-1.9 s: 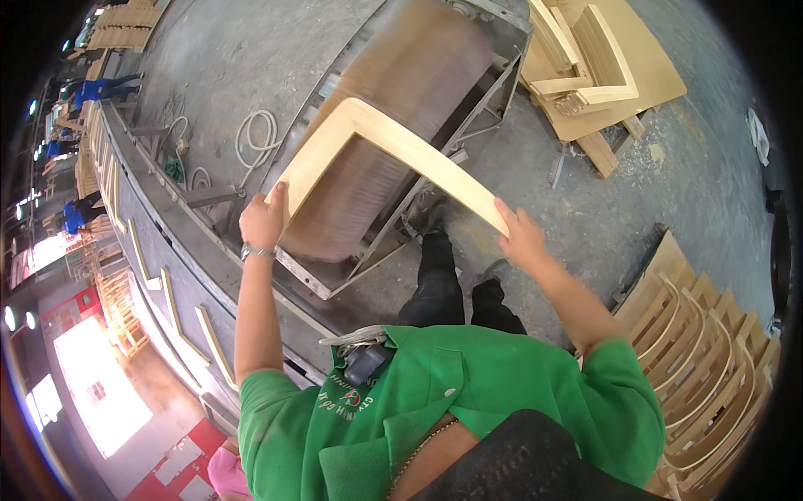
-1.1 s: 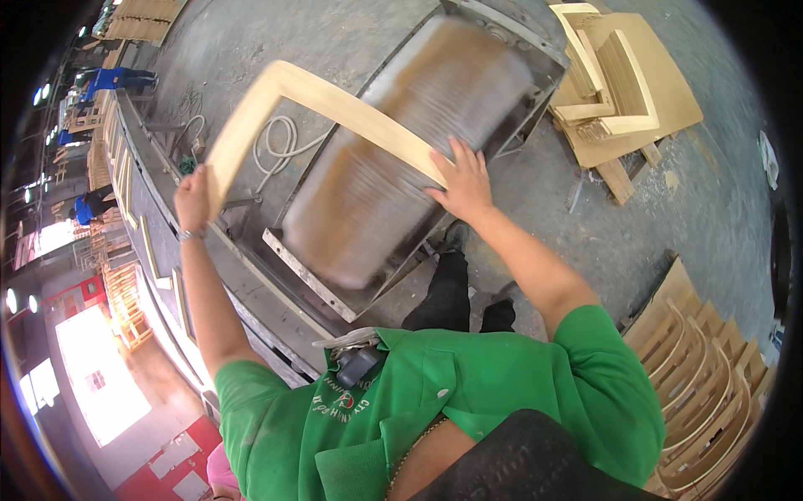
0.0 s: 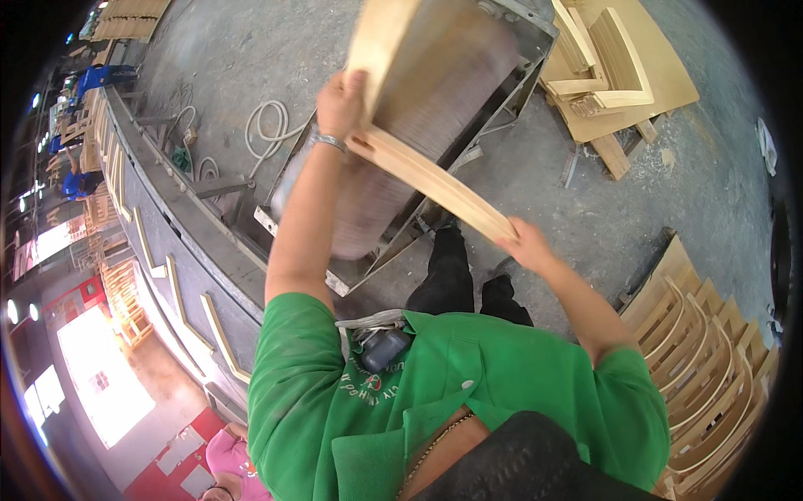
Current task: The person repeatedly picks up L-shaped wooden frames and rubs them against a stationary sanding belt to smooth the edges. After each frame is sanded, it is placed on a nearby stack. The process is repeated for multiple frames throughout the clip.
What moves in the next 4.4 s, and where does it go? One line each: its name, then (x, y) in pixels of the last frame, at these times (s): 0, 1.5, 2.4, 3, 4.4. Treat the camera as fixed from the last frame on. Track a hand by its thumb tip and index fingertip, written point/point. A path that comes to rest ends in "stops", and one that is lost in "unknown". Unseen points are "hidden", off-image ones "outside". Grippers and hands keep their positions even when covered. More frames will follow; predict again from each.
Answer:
L-shaped wooden frame: (397, 159) (262, 112) (551, 283) outside hidden
L-shaped wooden frame: (641, 71) (641, 71) (641, 71) (641, 71) (671, 94)
left hand: (358, 68)/(356, 79) (212, 75)/(221, 83) (561, 192)/(554, 178) (615, 314)/(618, 299) (619, 123)/(612, 100)
right hand: (493, 239)/(499, 217) (417, 153)/(411, 121) (517, 383)/(533, 374) outside (627, 268)/(633, 264)

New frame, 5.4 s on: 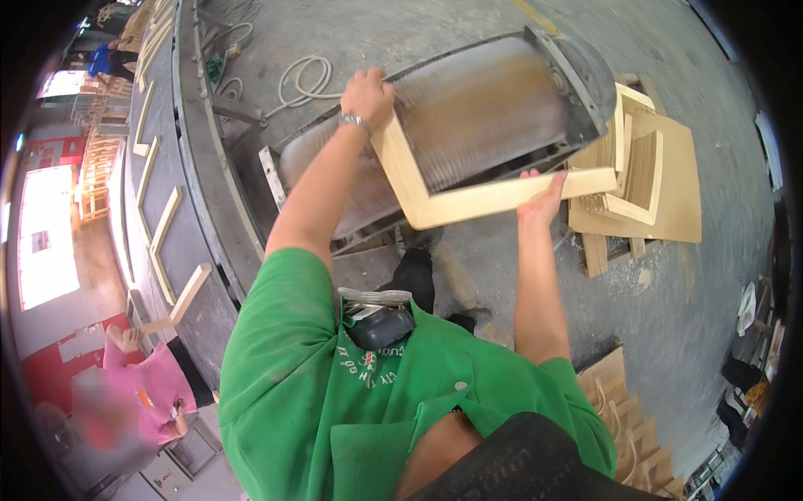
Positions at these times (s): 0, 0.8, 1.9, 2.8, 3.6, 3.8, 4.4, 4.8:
L-shaped wooden frame: (467, 203) (501, 243) (513, 212) (437, 122) (455, 186) (412, 173) (407, 93) (399, 166)
left hand: (385, 83)/(380, 74) (414, 100)/(402, 87) (469, 75)/(451, 62) (338, 126)/(312, 106) (339, 171)/(334, 155) (240, 98)/(322, 71) outside (426, 67)/(400, 69)
right hand: (566, 173)/(552, 171) (546, 287)/(563, 254) (451, 249)/(487, 230) (454, 230)/(476, 193) (479, 306)/(494, 264) (466, 292)/(463, 247) (454, 220)/(466, 209) (460, 274)/(474, 247)

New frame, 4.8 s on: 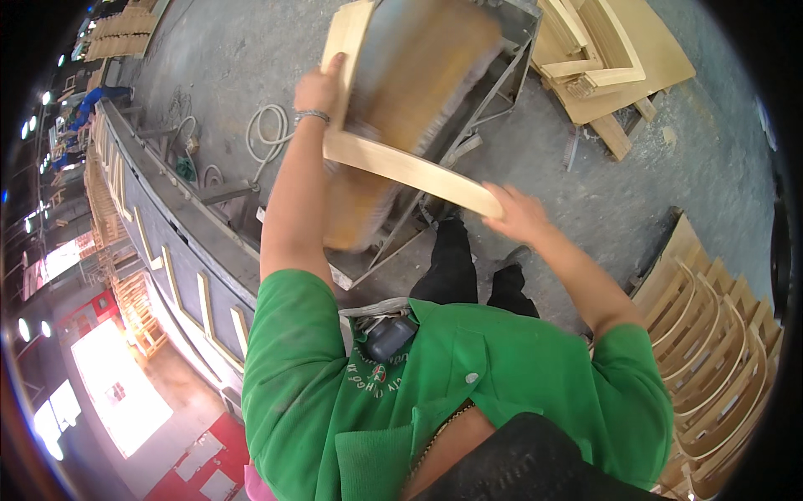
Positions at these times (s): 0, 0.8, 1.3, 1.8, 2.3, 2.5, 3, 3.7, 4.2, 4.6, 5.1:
L-shaped wooden frame: (374, 157) (364, 183) (361, 211) (255, 125) (521, 246) (577, 344) (510, 478) hidden hidden hidden hidden
L-shaped wooden frame: (632, 51) (632, 51) (632, 51) (632, 51) (632, 51) (632, 51) (632, 51) (654, 53) (681, 56) (742, 242) (523, 182)
left hand: (342, 57)/(325, 74) (330, 96)/(320, 109) (314, 138)/(308, 136) (207, 87)/(205, 86) (547, 121)/(551, 99) (605, 257)/(600, 249) (611, 277)/(613, 263) (591, 91)/(583, 69) (613, 96)/(603, 75) (578, 209)/(594, 183) (387, 107)/(370, 89)
right hand: (492, 224)/(491, 190) (495, 228)/(481, 196) (494, 231)/(478, 199) (400, 155)/(386, 123) (528, 335)/(543, 316) (499, 409)/(518, 404) (495, 462)/(486, 474) (600, 311)/(601, 308) (628, 275)/(634, 266) (684, 191)/(692, 182) (573, 113)/(561, 120)

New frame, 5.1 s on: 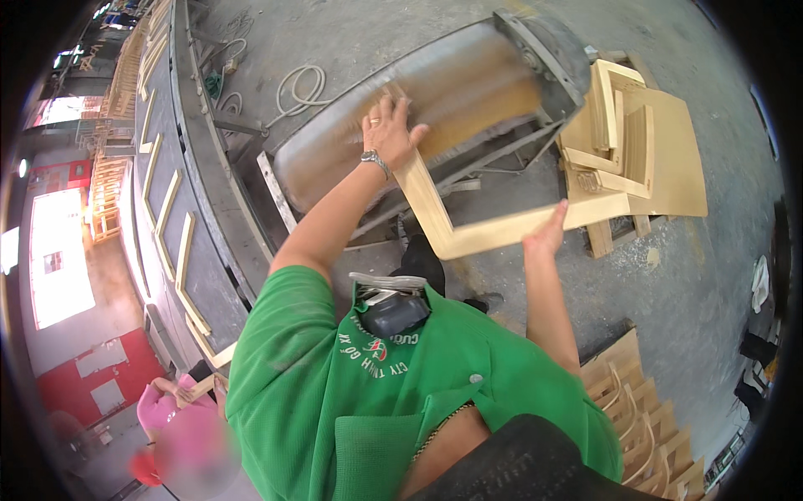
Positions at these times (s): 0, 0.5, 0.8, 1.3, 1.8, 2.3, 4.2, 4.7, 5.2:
L-shaped wooden frame: (489, 233) (465, 200) (503, 261) (423, 188) (439, 154) (525, 281) (377, 69) (391, 117) (383, 91)
left hand: (413, 123)/(407, 101) (400, 89)/(396, 75) (427, 129)/(413, 101) (362, 79)/(356, 67) (369, 33)/(361, 26) (453, 121)/(446, 117) (278, 77)/(267, 93) (207, 88)/(278, 78) outside/(320, 2)
right hand: (566, 199)/(554, 200) (549, 176)/(542, 180) (567, 278)/(571, 252) (462, 209)/(480, 177) (449, 187)/(455, 164) (542, 333)/(541, 292) (440, 177)/(456, 144) (467, 244)/(469, 202) (443, 208)/(452, 195)

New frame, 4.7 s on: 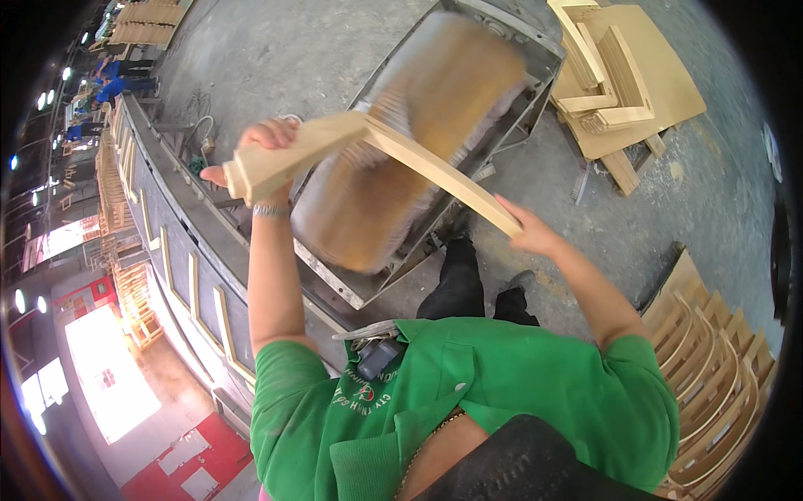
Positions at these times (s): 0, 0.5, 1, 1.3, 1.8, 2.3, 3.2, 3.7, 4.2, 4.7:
L-shaped wooden frame: (399, 147) (375, 122) (366, 161) (298, 121) (389, 212) (386, 203) (327, 133) (452, 212) (583, 434) (484, 500)
left hand: (190, 184)/(260, 147) (203, 70)/(265, 53) (335, 62)/(318, 85) (258, 27)/(245, 52) (356, 128)/(346, 136) (352, 142)/(350, 136) (296, 89)/(300, 96) (452, 132)/(460, 105) (596, 303)/(598, 291) (600, 299)/(602, 283)
right hand: (510, 237)/(497, 194) (475, 210)/(478, 194) (473, 223)/(471, 189) (405, 179)/(401, 135) (515, 252)/(501, 217) (498, 239)/(495, 216) (448, 180)/(447, 154) (523, 280)/(531, 260) (530, 427)/(527, 438) (480, 485)/(472, 491)

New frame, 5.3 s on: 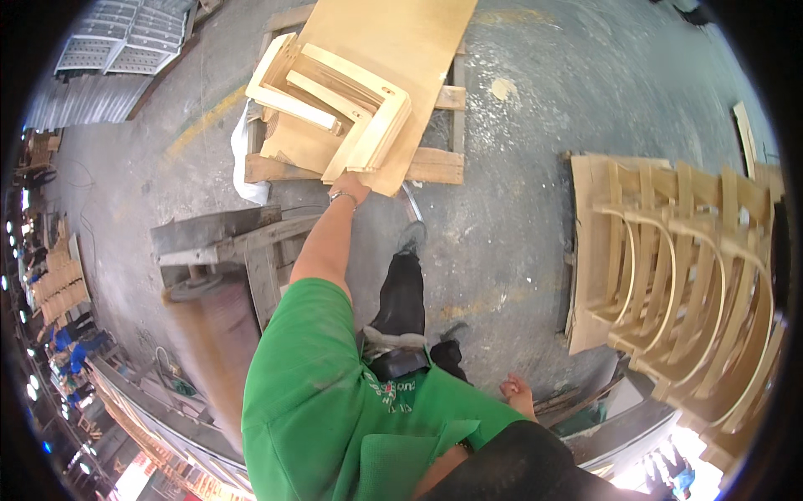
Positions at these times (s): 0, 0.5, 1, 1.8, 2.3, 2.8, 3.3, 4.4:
L-shaped wooden frame: (371, 81) (372, 79) (444, 299) (266, 375) (316, 382) (224, 400) (284, 414) (274, 369)
left hand: (369, 190)/(356, 179) (374, 158)/(355, 143) (367, 347)/(358, 319) (193, 379)/(181, 374) (229, 376)/(205, 373) (167, 375)/(167, 376) (206, 387)/(204, 390) (212, 355)/(197, 348)
right hand: (504, 386)/(510, 376) (514, 352)/(520, 341) (502, 236)/(518, 211) (248, 313)/(255, 298) (306, 322)/(312, 305) (225, 422)/(206, 410) (339, 429)/(318, 388) (326, 399)/(315, 366)

